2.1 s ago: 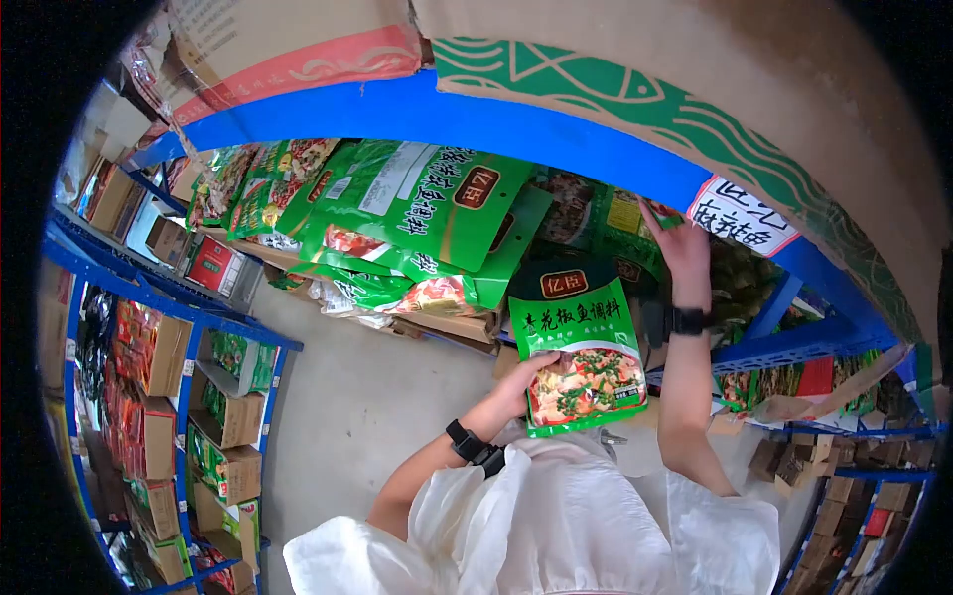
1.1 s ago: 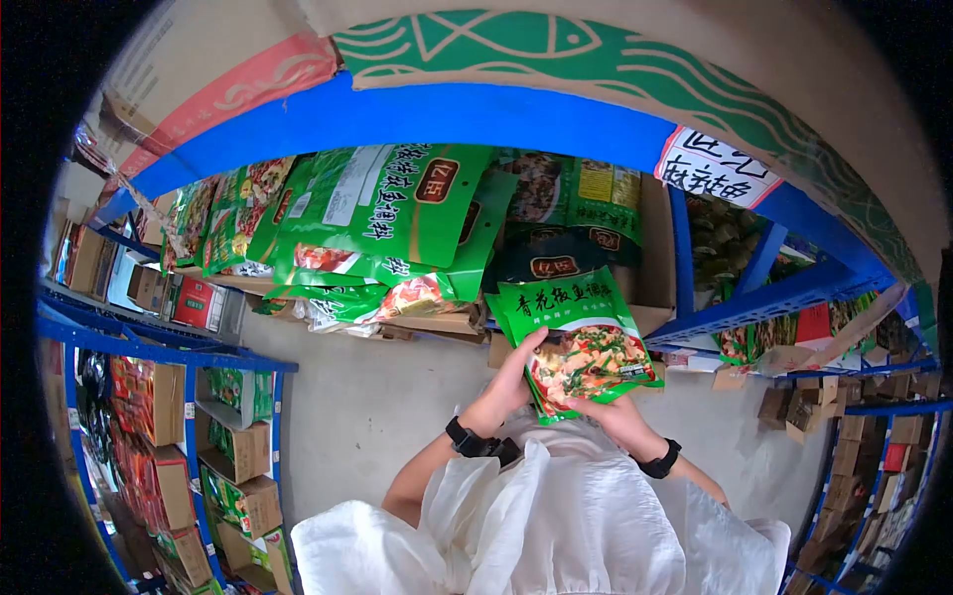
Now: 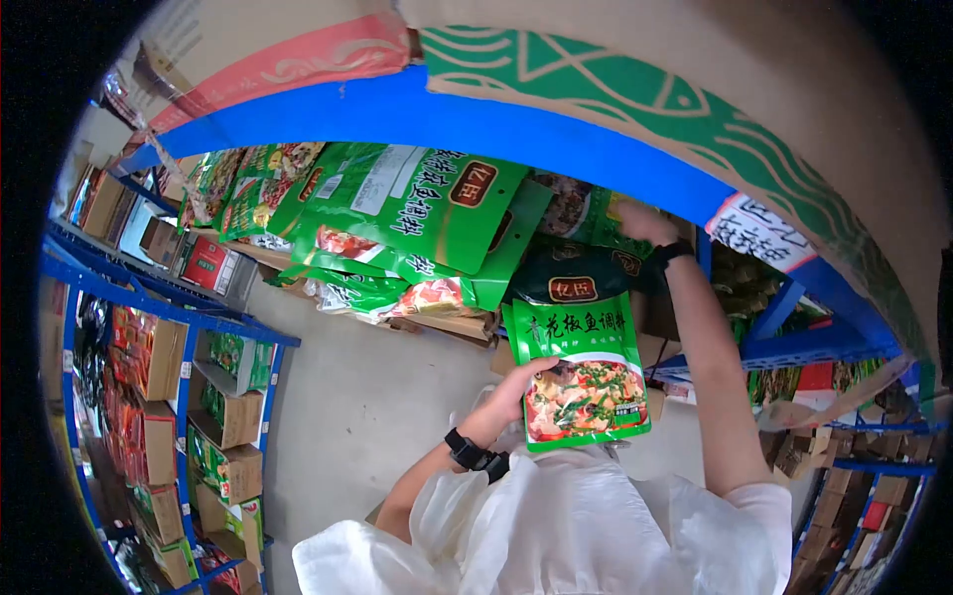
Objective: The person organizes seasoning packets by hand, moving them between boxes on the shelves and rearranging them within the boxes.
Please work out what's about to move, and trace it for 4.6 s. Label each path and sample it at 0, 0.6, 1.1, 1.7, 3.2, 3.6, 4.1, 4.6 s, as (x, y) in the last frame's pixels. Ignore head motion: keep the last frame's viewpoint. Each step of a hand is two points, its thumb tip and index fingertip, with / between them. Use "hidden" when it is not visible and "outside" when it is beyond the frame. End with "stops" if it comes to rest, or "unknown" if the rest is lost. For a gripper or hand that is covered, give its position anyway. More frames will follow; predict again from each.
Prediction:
stack of green seasoning packets: (578, 357) (576, 354) (575, 356) (574, 362) (536, 379) (531, 366) (516, 354) (530, 339)
green fish seasoning packet: (614, 228) (619, 217) (654, 213) (704, 294) (583, 350) (589, 344) stops
left hand: (555, 359)/(567, 366) (553, 362)/(564, 363) (553, 358)/(567, 364) (551, 357)/(563, 363) (552, 362)/(557, 349) stops
right hand: (619, 214)/(618, 207) (624, 204)/(625, 203) (705, 172)/(705, 172) (789, 240)/(793, 229) (542, 340)/(536, 310) (627, 346)/(635, 320) (635, 350)/(638, 348) (630, 353)/(630, 336)

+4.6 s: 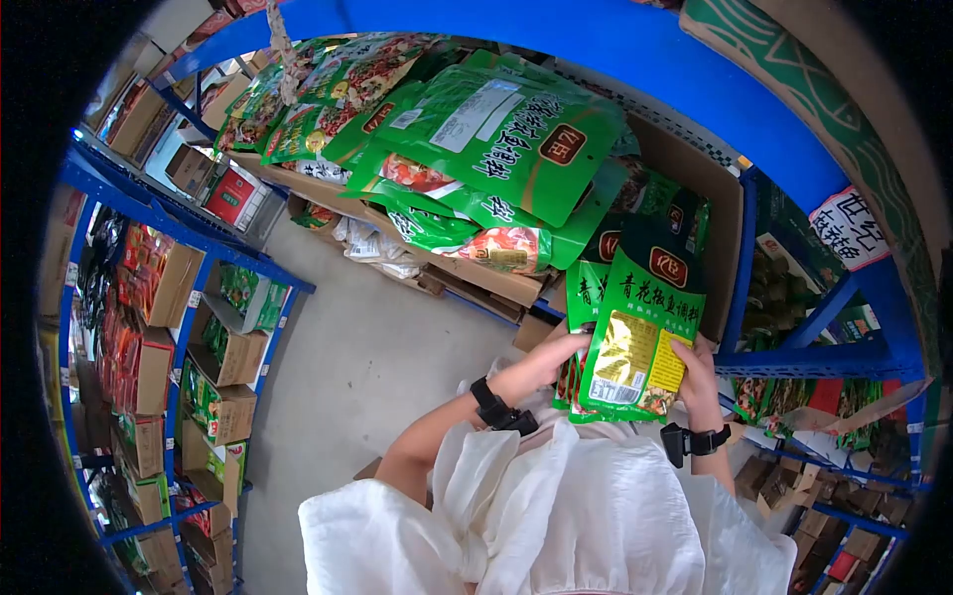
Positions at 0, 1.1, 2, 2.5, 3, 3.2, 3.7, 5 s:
stack of green seasoning packets: (585, 309) (594, 328) (558, 346) (567, 338) (624, 342) (630, 347) (635, 347) (672, 247)
green fish seasoning packet: (646, 318) (728, 355) (615, 320) (621, 322) (628, 329) (633, 335) (640, 339) (679, 243)
left hand: (602, 340)/(607, 326) (602, 340)/(607, 324) (595, 332)/(597, 317) (570, 305)/(600, 313) (592, 333)/(602, 334) (597, 339)/(604, 341) (605, 351)/(606, 343) (671, 277)/(661, 265)
right hand: (677, 341)/(677, 325) (778, 362)/(792, 333) (668, 333)/(678, 301) (655, 350)/(660, 332) (659, 356)/(678, 340) (662, 354)/(662, 339) (656, 362)/(649, 343) (702, 259)/(695, 231)

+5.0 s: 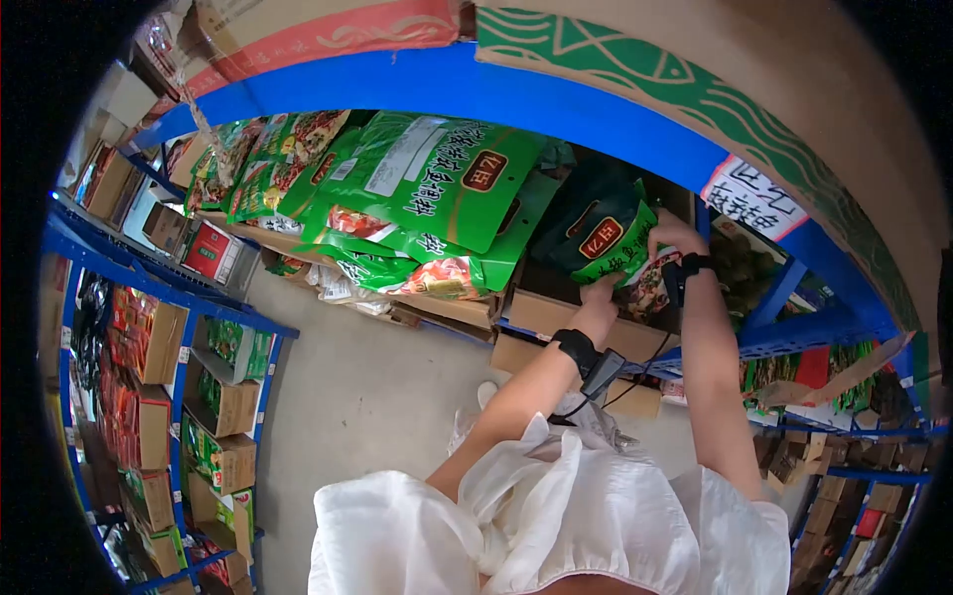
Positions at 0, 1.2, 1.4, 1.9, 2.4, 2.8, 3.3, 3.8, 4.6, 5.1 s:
stack of green seasoning packets: (610, 248) (578, 269) (578, 269) (578, 269) (578, 269) (578, 269) (592, 269) (598, 286) hidden hidden
green fish seasoning packet: (616, 244) (578, 269) (578, 269) (578, 269) (578, 269) (578, 269) (594, 268) hidden hidden hidden
green fish seasoning packet: hidden (613, 197) (612, 201) (620, 201) (615, 208) (620, 202) (618, 165) (635, 241) (592, 266) (584, 264)
green fish seasoning packet: hidden hidden hidden hidden hidden hidden hidden (592, 203) (617, 204) (625, 205)
left hand: (622, 277)/(612, 267) (568, 311)/(570, 296) (567, 314)/(570, 298) (570, 319)/(571, 299) (569, 319)/(571, 300) (570, 317)/(572, 300) (578, 279)/(574, 263) (622, 267)/(602, 240) (556, 278)/(555, 264) (554, 278)/(556, 273)
right hand: (652, 254)/(643, 227) (589, 225)/(590, 219) (593, 226)/(599, 219) (614, 227)/(613, 224) (638, 217)/(644, 217) (635, 204)/(643, 198) (651, 140)/(657, 132) (678, 216)/(679, 210) (581, 208)/(576, 203) (629, 217)/(629, 217)

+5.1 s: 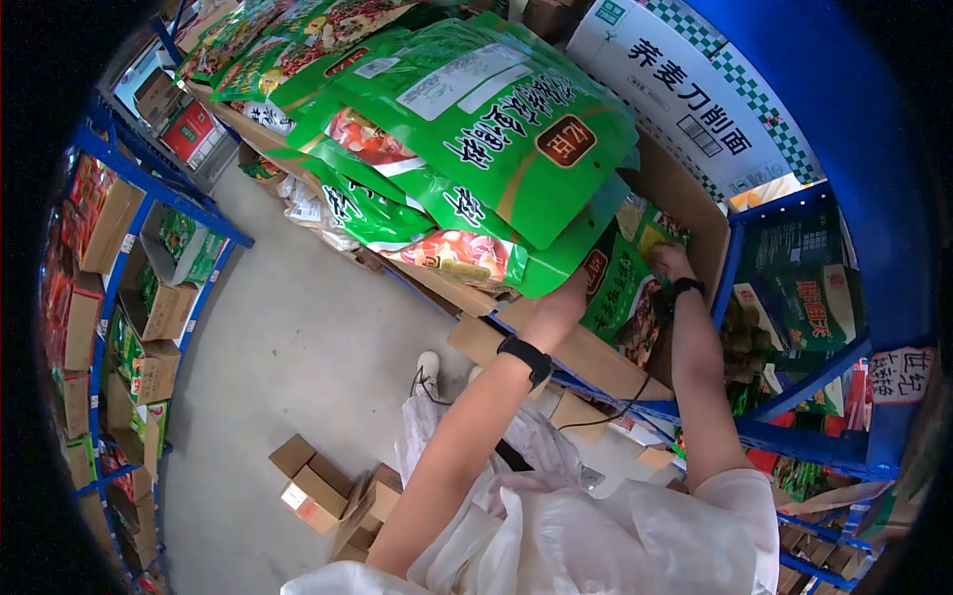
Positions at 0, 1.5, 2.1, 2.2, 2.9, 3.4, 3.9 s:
green fish seasoning packet: (655, 231) (685, 236) (660, 323) (641, 297) (624, 300) stops
green fish seasoning packet: hidden hidden (665, 236) (665, 236) (648, 229) (644, 224) (678, 227)
left hand: (573, 289)/(576, 283) (572, 295)/(578, 290) (602, 287)/(594, 287) (611, 280)/(592, 290) (582, 291)/(574, 290) (579, 274)/(573, 268) (578, 289)/(575, 290)
right hand: (654, 245)/(653, 244) (750, 196)/(757, 182) (724, 300)/(718, 297) (690, 286)/(686, 285) (651, 241)/(656, 228) (650, 238)/(660, 219) (692, 243)/(698, 244)

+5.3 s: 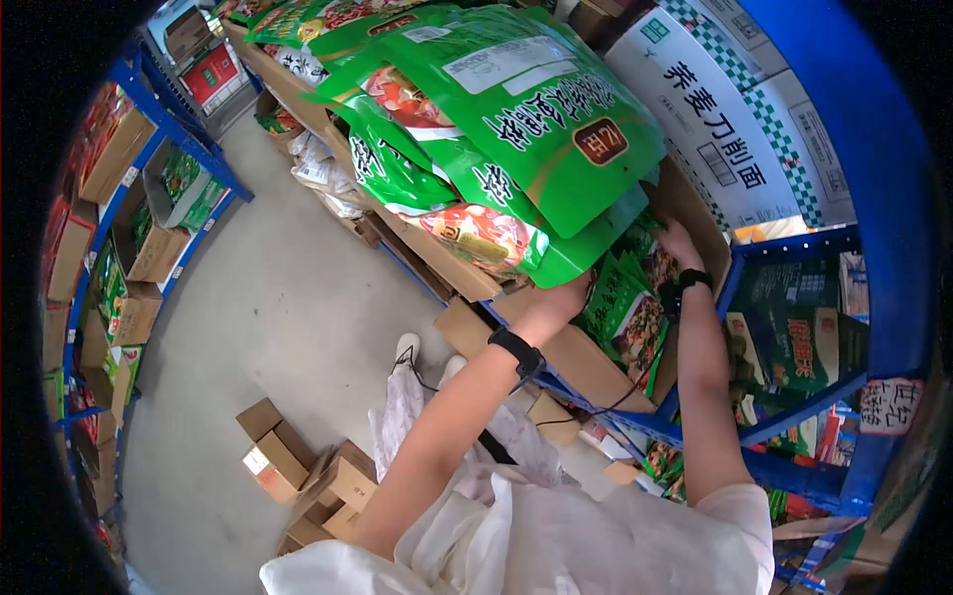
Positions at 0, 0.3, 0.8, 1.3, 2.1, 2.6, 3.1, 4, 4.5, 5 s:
green fish seasoning packet: (649, 238) (649, 238) (651, 250) (653, 263) (650, 260) (651, 258) (651, 245) stops
right hand: (653, 232)/(664, 222) (645, 231)/(662, 219) (637, 224)/(652, 211) (641, 255)/(644, 239) (638, 235)/(644, 218) (637, 231)/(643, 222) (651, 208)/(657, 203) (650, 255)/(643, 227) (642, 248)/(629, 225) (643, 243)/(633, 220)

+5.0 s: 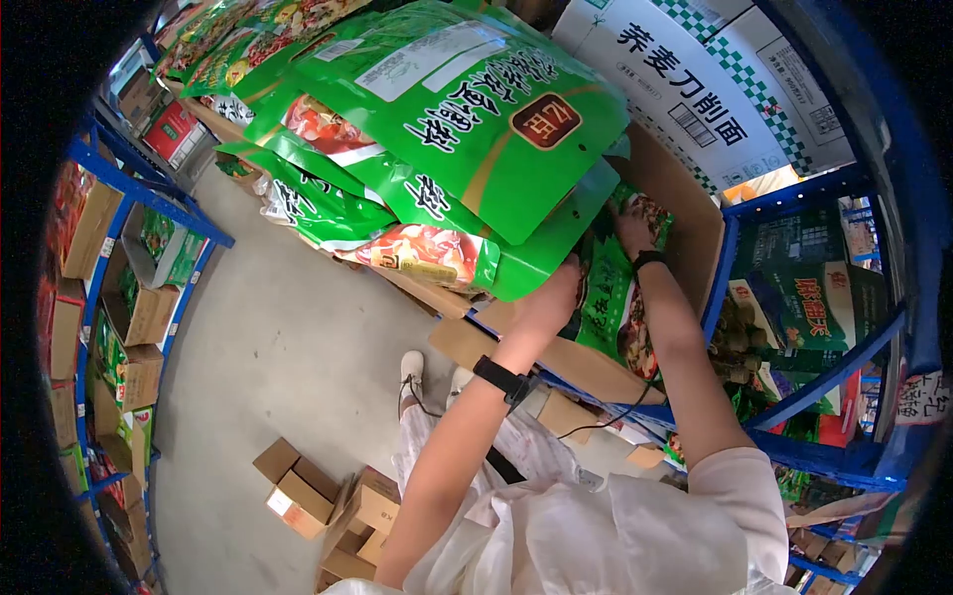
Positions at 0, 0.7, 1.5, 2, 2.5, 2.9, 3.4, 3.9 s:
green fish seasoning packet: (610, 297) (609, 299) (615, 306) (616, 301) (625, 305) (635, 313) (695, 310) (705, 317)
left hand: (566, 275)/(565, 261) (572, 278)/(563, 269) (575, 287)/(567, 262) (565, 288)/(558, 261) (582, 288)/(560, 272) (615, 304)/(617, 291) (701, 316)/(708, 291) (699, 336)/(715, 311)
right hand: (628, 221)/(614, 199) (632, 235)/(624, 209) (622, 344)/(631, 332) (627, 352)/(628, 347) (631, 353)/(628, 361) (633, 354)/(631, 362) (687, 383)/(640, 374) (689, 355)/(687, 331)

